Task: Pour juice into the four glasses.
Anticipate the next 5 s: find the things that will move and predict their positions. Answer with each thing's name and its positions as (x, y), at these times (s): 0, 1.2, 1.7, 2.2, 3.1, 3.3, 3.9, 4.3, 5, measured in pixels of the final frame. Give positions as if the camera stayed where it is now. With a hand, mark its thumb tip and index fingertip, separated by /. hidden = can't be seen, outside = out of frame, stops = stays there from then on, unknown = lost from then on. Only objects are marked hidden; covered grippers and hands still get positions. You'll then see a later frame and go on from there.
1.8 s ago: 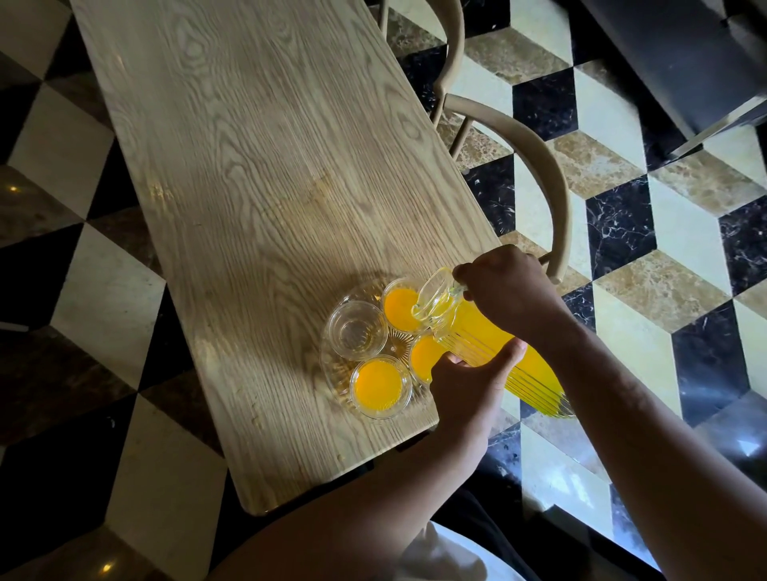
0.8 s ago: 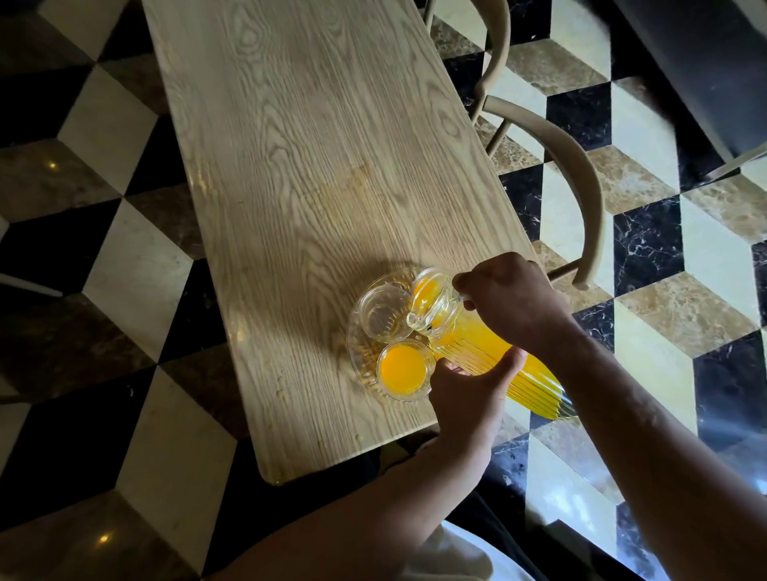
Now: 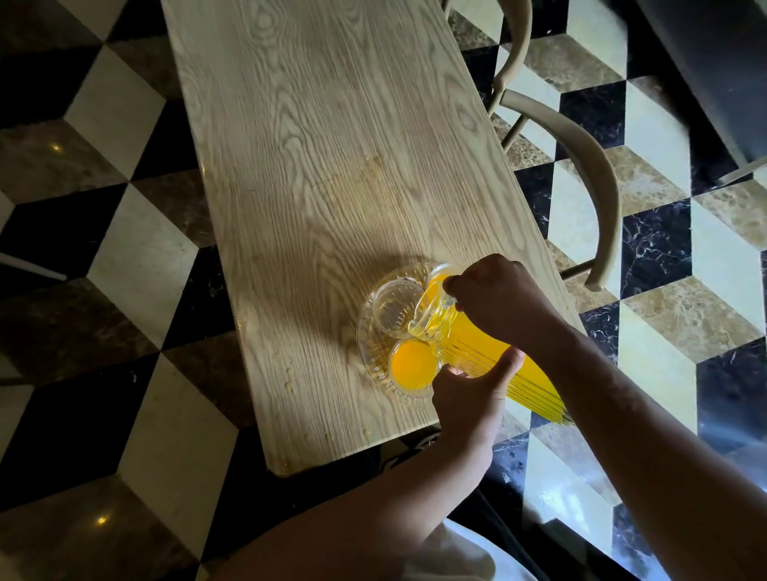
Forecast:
ribbed glass pitcher: (491, 353) (485, 350) (487, 352) (488, 348) (493, 344) (497, 341) (496, 335) (491, 331) (489, 400)
right hand: (451, 281)/(466, 302) (442, 275)/(451, 296) (438, 278)/(451, 302) (435, 273)/(450, 299) (418, 269)/(436, 291) (413, 270)/(434, 289) (409, 267)/(428, 282) (403, 261)/(421, 275) (475, 296)/(478, 339)

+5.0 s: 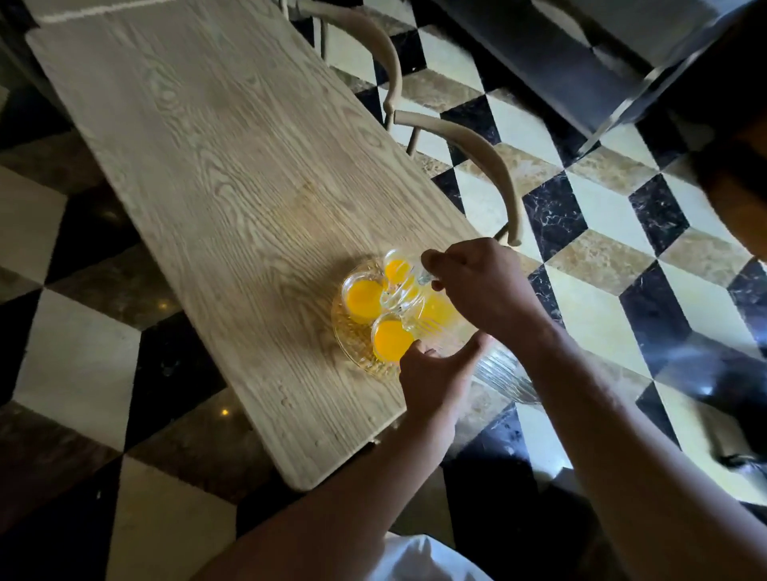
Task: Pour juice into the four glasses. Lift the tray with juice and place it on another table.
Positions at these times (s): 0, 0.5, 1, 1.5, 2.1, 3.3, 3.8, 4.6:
ribbed glass pitcher: (465, 335) (421, 488) (218, 444) (172, 295) (263, 182) (332, 184) (332, 181) (320, 171)
left hand: (484, 334)/(442, 368) (448, 490)/(381, 491) (246, 457)/(215, 447) (191, 332)/(202, 300) (261, 222)/(276, 194) (300, 202)/(351, 186) (297, 205)/(344, 187) (277, 172)/(320, 153)
right hand: (428, 252)/(441, 288) (402, 393)/(406, 428) (218, 353)/(208, 394) (160, 235)/(143, 265) (252, 160)/(249, 160) (281, 195)/(296, 191) (280, 192)/(296, 185) (303, 218)/(333, 222)

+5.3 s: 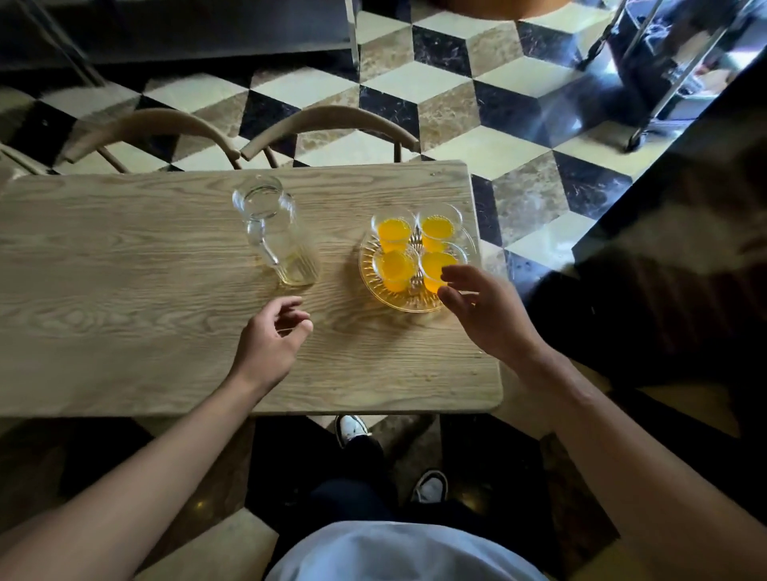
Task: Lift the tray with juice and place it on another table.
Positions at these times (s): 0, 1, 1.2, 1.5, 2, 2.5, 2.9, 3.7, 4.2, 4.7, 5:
round clear glass tray: (413, 264) (413, 264) (413, 264) (421, 258) (419, 260) (418, 264) (421, 267) (416, 308) (364, 388) (211, 506) (96, 575)
small clear glass cup: (395, 266) (395, 266) (395, 266) (398, 265) (398, 267) (397, 272) (398, 275) (401, 338) (355, 427) (193, 574) outside
small clear glass cup: (394, 229) (394, 229) (394, 229) (397, 227) (396, 227) (394, 231) (395, 233) (378, 286) (307, 377) (123, 538) outside
small clear glass cup: (441, 266) (441, 266) (441, 266) (446, 265) (446, 266) (445, 270) (447, 275) (460, 319) (408, 377) (233, 500) (95, 575)
small clear glass cup: (439, 226) (439, 226) (439, 226) (442, 225) (442, 225) (440, 228) (443, 230) (434, 265) (359, 328) (169, 463) (23, 543)
left hand: (309, 325)/(306, 303) (360, 266)/(354, 265) (362, 266)/(352, 265) (370, 260)/(364, 261) (367, 270)/(366, 266) (358, 277)/(363, 270) (356, 280)/(363, 276) (342, 350)/(351, 339) (301, 445)/(302, 441) outside outside
right hand: (443, 288)/(443, 270) (485, 253)/(487, 258) (478, 252)/(482, 259) (472, 253)/(475, 263) (470, 261)/(473, 266) (469, 262)/(472, 267) (474, 266)/(475, 269) (474, 287)/(480, 293) (410, 327)/(417, 332) (259, 414)/(261, 420) (147, 463)/(141, 478)

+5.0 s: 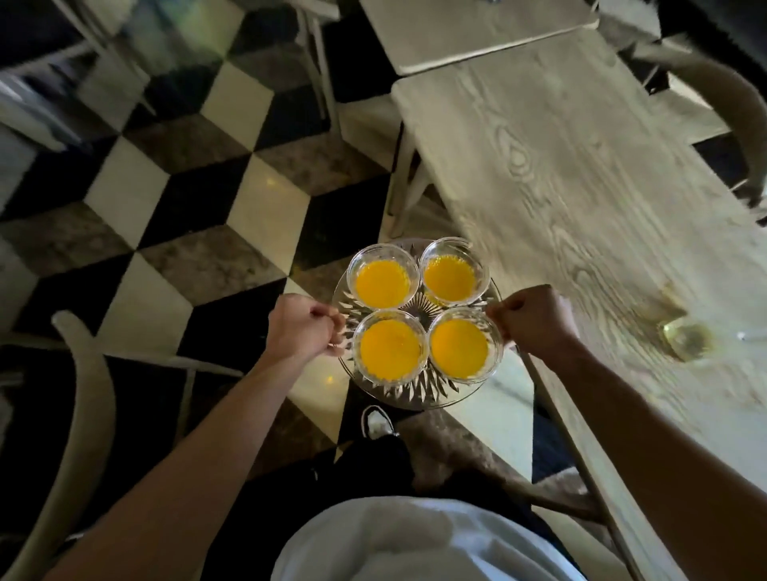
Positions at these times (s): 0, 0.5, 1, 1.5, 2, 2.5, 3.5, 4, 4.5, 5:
round clear glass tray: (417, 323) (314, 224) (261, 120) (222, 38) outside outside outside outside outside outside
small clear glass cup: (389, 347) (289, 245) (238, 139) (202, 52) outside outside outside outside outside outside
small clear glass cup: (382, 279) (270, 187) (211, 85) (176, 2) outside outside outside outside outside outside
small clear glass cup: (461, 346) (345, 225) (289, 112) (246, 24) outside outside outside outside outside outside
small clear glass cup: (452, 274) (322, 166) (258, 55) outside outside outside outside outside outside outside
left hand: (323, 322)/(332, 321) (242, 255)/(253, 254) (195, 165)/(204, 160) (167, 86)/(173, 78) (126, 9)/(128, 4) outside outside outside outside outside
right hand: (487, 306)/(488, 314) (392, 211)/(384, 217) (328, 106)/(323, 110) (287, 42)/(283, 41) outside outside outside outside outside outside

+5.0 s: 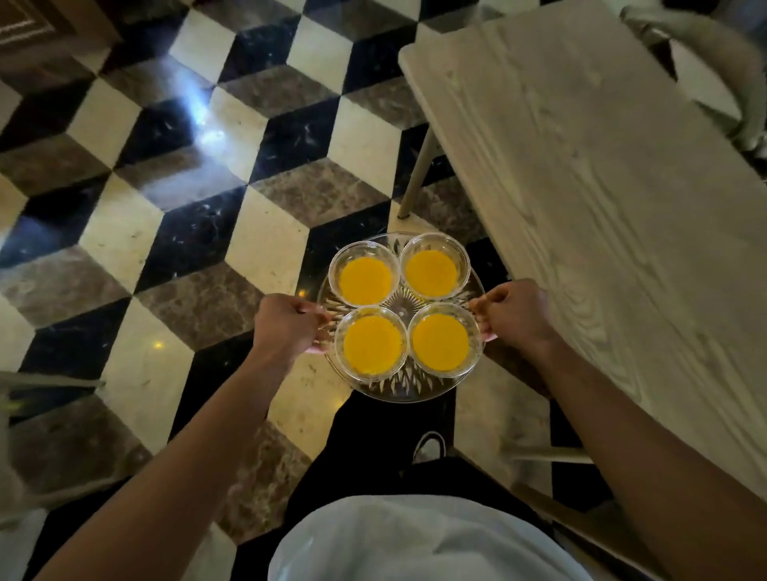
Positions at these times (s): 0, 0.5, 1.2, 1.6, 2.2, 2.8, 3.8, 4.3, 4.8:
round clear glass tray: (400, 317) (436, 227) (538, 206) (601, 198) (631, 187) (635, 184) (635, 194) stops
small clear glass cup: (372, 343) (405, 239) (504, 203) (562, 193) (594, 177) (601, 172) (599, 182) stops
small clear glass cup: (364, 277) (424, 183) (543, 161) (605, 155) (645, 150) (652, 154) (646, 167) stops
small clear glass cup: (442, 341) (464, 261) (552, 243) (607, 236) (629, 222) (627, 214) (626, 223) stops
small clear glass cup: (433, 270) (484, 200) (595, 195) (656, 194) (687, 192) (686, 195) (678, 205) (676, 207) (672, 210)
left hand: (321, 316)/(324, 312) (367, 201)/(374, 200) (483, 160)/(495, 164) (543, 153)/(556, 157) (585, 133)/(597, 138) (599, 136)/(613, 136) (594, 148)/(606, 152) (589, 152)/(604, 154) (586, 154)/(603, 156)
right hand: (479, 300)/(477, 307) (507, 249)/(502, 253) (600, 245)/(597, 249) (664, 243)/(658, 248) (675, 235)/(671, 237) (671, 232)/(663, 230) (671, 238)/(664, 237) (668, 238)/(666, 231) (665, 241)/(663, 234)

